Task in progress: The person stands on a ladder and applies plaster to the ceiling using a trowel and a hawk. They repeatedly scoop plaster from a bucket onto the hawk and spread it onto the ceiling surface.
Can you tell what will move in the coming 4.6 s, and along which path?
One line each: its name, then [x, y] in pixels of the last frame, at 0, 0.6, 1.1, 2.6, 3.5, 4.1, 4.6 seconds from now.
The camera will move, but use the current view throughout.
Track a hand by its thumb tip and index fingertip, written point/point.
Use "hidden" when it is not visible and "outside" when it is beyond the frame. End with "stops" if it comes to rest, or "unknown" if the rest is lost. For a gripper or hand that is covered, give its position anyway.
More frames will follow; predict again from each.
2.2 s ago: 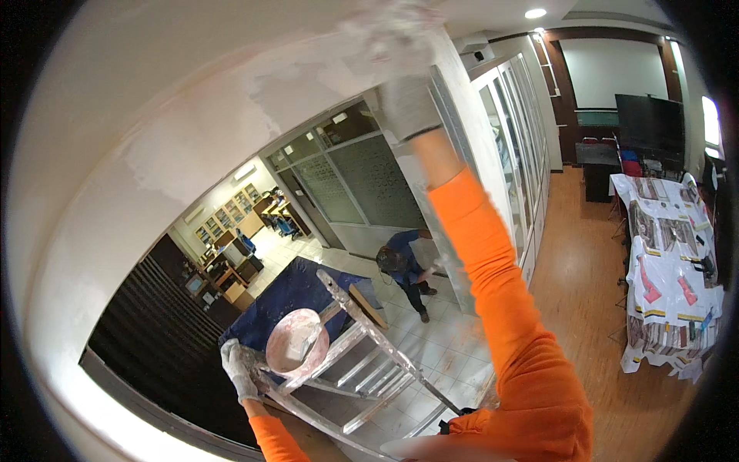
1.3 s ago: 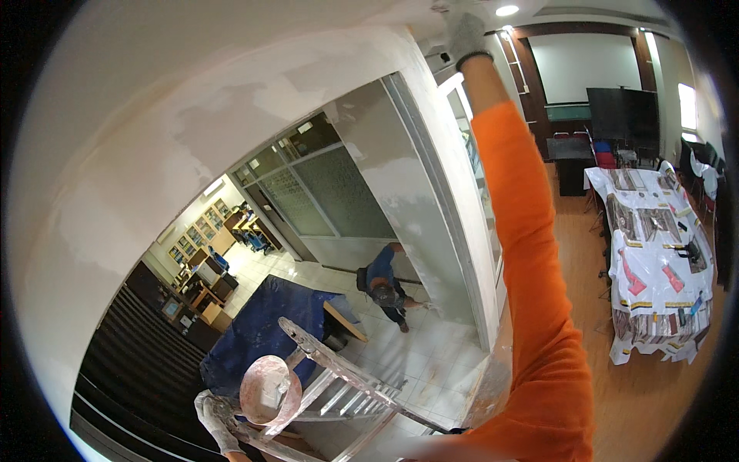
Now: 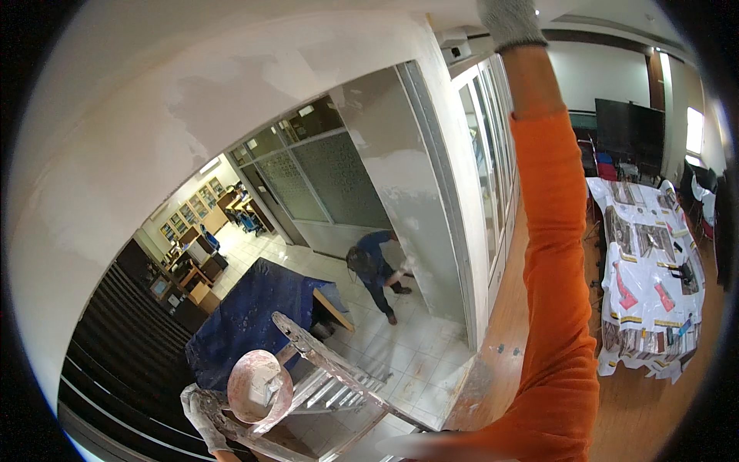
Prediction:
wide pink plastic plaster spreader: hidden hidden [377, 338] [299, 450] [293, 432] [293, 426] [295, 426]
small metal putty knife: [266, 388] [266, 388] [266, 388] [264, 388] [252, 372] [276, 385] [282, 393]
left hand: [196, 390]/[192, 383] [200, 378]/[199, 371] [199, 410]/[188, 405] [276, 431]/[264, 416] [287, 416]/[265, 414] stops
right hand: outside [522, 9]/[519, 1] [405, 357]/[396, 336] [293, 381]/[276, 370] [265, 351]/[258, 351] [295, 371]/[289, 368] [267, 350]/[271, 357]

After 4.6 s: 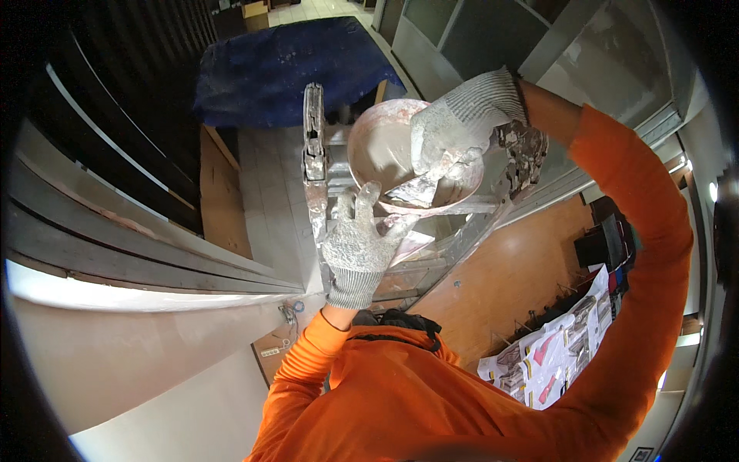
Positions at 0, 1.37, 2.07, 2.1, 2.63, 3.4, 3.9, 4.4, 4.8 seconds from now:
wide pink plastic plaster spreader: [409, 243] [408, 244] [405, 250] [405, 250] [409, 252] [394, 262] [382, 282] [408, 301] [409, 306]
small metal putty knife: [420, 188] [430, 183] [434, 201] [432, 202] [423, 198] [441, 148] [494, 246] [440, 286] [444, 292]
left hand: [405, 222]/[370, 191] [406, 223]/[352, 177] [401, 235]/[355, 186] [402, 236]/[359, 186] [409, 236]/[372, 188] [389, 244]/[343, 212] [341, 259]/[344, 267] [363, 270]/[378, 257] [374, 289]/[379, 264]
right hand: [447, 127]/[429, 135] [433, 134]/[421, 139] [431, 142]/[412, 146] [431, 142]/[412, 147] [441, 148]/[420, 153] [482, 144]/[468, 127] [514, 262]/[504, 253] [458, 293]/[455, 286] [457, 293]/[457, 289]

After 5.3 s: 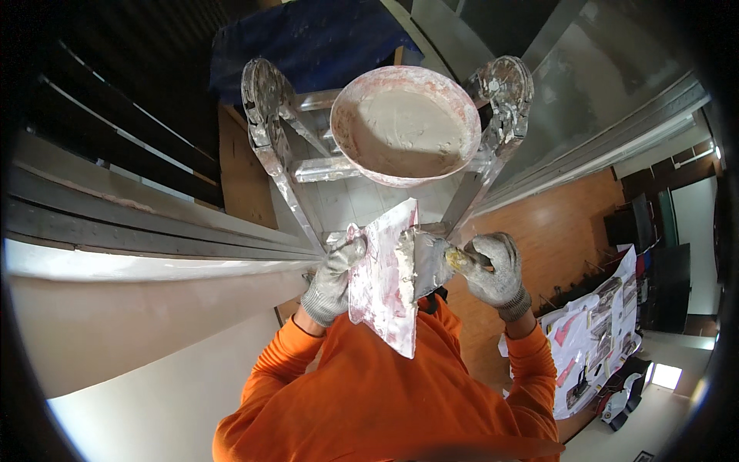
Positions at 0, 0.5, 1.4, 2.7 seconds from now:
wide pink plastic plaster spreader: [385, 277] [353, 239] [424, 181] [575, 308]
small metal putty knife: [435, 260] [430, 155] hidden [433, 140]
left hand: [346, 258]/[361, 228] [316, 215]/[335, 189] [390, 211]/[405, 142] [484, 208]/[481, 167]
right hand: [458, 264]/[457, 254] [486, 198]/[485, 166] [439, 262]/[472, 206] [562, 321]/[571, 304]

